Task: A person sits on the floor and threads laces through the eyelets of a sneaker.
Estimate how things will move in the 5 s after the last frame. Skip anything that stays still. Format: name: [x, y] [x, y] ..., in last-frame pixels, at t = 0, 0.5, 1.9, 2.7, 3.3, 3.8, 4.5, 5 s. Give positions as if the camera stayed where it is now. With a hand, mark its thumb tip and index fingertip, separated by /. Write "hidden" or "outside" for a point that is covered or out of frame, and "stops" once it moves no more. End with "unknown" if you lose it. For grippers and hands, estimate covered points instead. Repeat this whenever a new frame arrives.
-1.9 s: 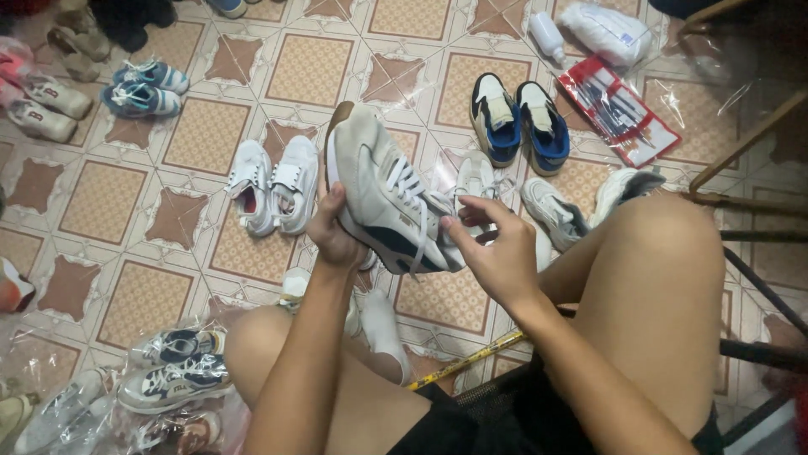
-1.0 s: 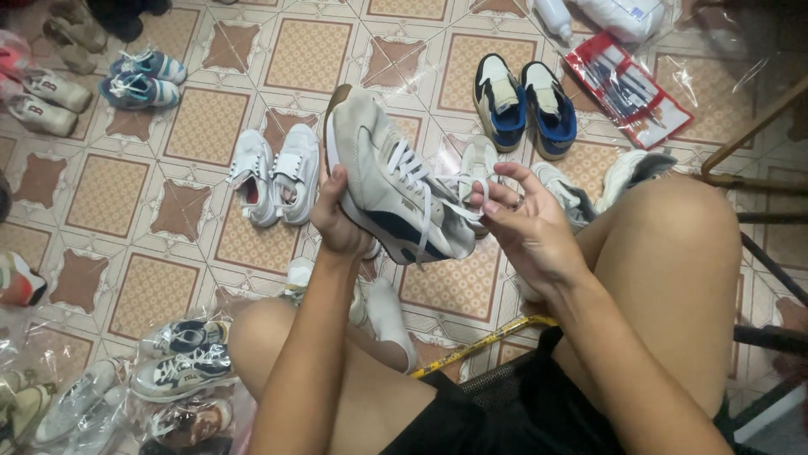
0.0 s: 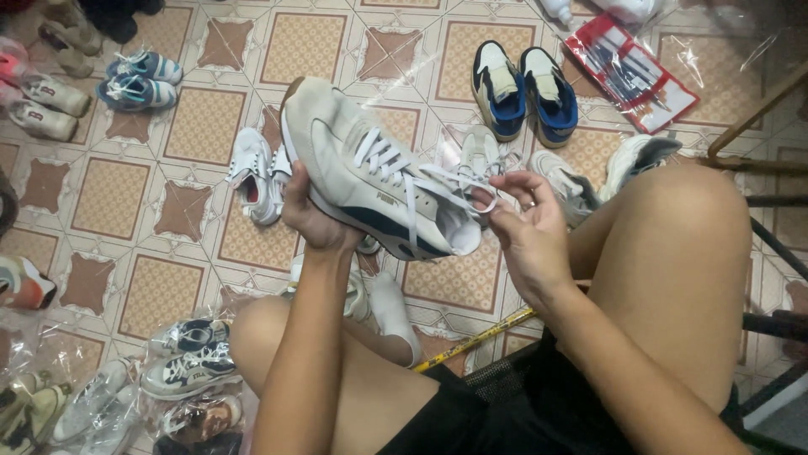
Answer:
white and navy Puma sneaker: [369, 174] [363, 176] [304, 155] [335, 168] [371, 178] [392, 184] [402, 185] [400, 183]
white shoelace: [412, 174] [405, 181] [348, 166] [370, 174] [415, 198] [436, 202] [445, 201] [444, 200]
left hand: [297, 167]/[318, 131] [292, 173]/[313, 138] [221, 165]/[238, 126] [251, 176]/[279, 130] [302, 180]/[325, 135] [328, 184]/[353, 144] [342, 186]/[369, 147] [340, 183]/[368, 143]
right hand: [490, 213]/[512, 176] [454, 213]/[457, 198] [439, 302]/[447, 308] [464, 268]/[459, 261] [461, 225]/[459, 223] [494, 195]/[494, 192] [502, 201]/[514, 171] [516, 199]/[516, 170]

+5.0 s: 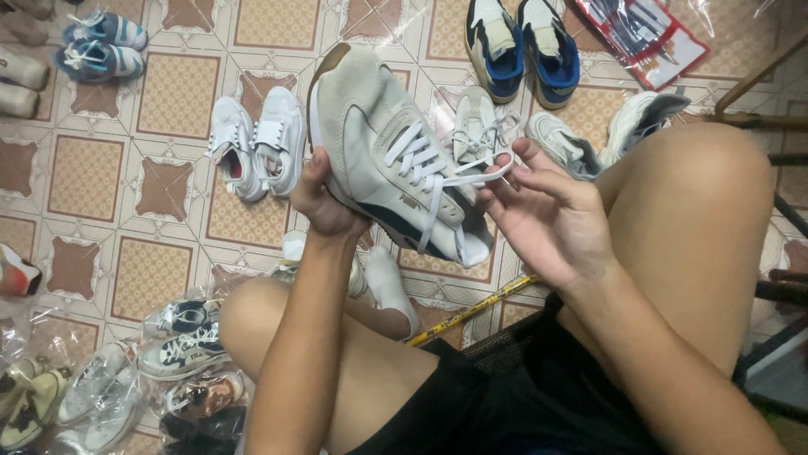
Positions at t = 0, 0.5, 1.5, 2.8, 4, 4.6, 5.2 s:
white and navy Puma sneaker: [389, 158] [382, 155] [335, 137] [292, 130] [343, 126] [398, 157] [423, 190]
white shoelace: [437, 177] [426, 173] [378, 138] [349, 128] [384, 125] [475, 111] [525, 113]
left hand: [321, 161]/[350, 114] [308, 157]/[338, 114] [256, 144]/[279, 98] [192, 146]/[218, 90] [298, 125]/[282, 69] [368, 124]/[356, 87] [394, 141]/[397, 128]
right hand: [517, 172]/[517, 138] [461, 211]/[479, 185] [447, 228]/[444, 244] [560, 240]/[558, 247] [420, 174]/[416, 192] outside/[639, 0] outside

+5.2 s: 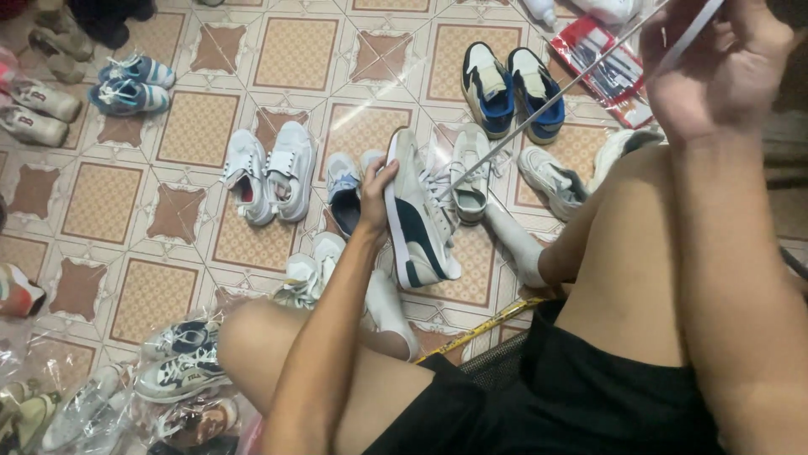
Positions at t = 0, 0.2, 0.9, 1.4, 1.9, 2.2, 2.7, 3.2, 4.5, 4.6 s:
white and navy Puma sneaker: [418, 212] [415, 215] [416, 217] [421, 212] [421, 208] [418, 207] [415, 203] [408, 189] stops
white shoelace: [508, 142] [510, 146] [487, 173] [434, 175] stops
left hand: [392, 166]/[395, 156] [393, 168]/[394, 160] [377, 160]/[401, 157] [365, 148]/[399, 142] [360, 148]/[396, 141] [358, 148]/[395, 139] [353, 145]/[392, 137] [362, 150]/[370, 132] [365, 150]/[358, 127] [364, 149]/[360, 128]
right hand: outside outside [564, 87]/[565, 86] [443, 194]/[454, 186] [446, 186]/[460, 180] [442, 186]/[456, 178] [434, 203]/[445, 187] [438, 197]/[449, 191] stops

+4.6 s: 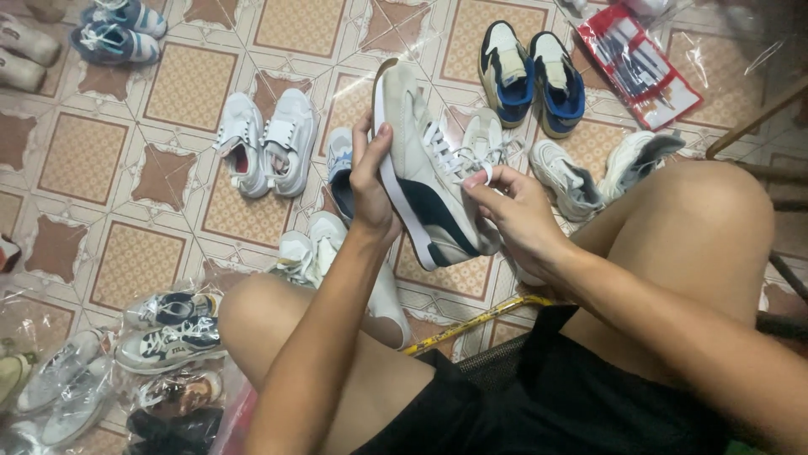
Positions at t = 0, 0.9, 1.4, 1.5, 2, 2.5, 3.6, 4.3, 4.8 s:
white and navy Puma sneaker: [424, 169] [426, 168] [414, 164] [411, 161] [417, 170] [412, 166] [314, 130] [255, 137] [326, 152]
white shoelace: [454, 157] [455, 157] [449, 155] [448, 155] [445, 161] [446, 161] [384, 136] [336, 132] [359, 152]
left hand: [385, 126]/[380, 103] [385, 132]/[390, 98] [361, 137]/[384, 111] [354, 136]/[380, 109] [351, 137]/[386, 111] [356, 144]/[385, 119] [223, 119]/[253, 78] [148, 144]/[175, 89] [242, 155]/[260, 106]
right hand: [459, 184]/[465, 185] [456, 197]/[463, 176] [469, 194]/[467, 174] [482, 196]/[471, 171] [470, 214]/[465, 193] [460, 209]/[464, 195] [601, 155]/[595, 156] [652, 108]/[668, 111] [457, 184]/[446, 172]

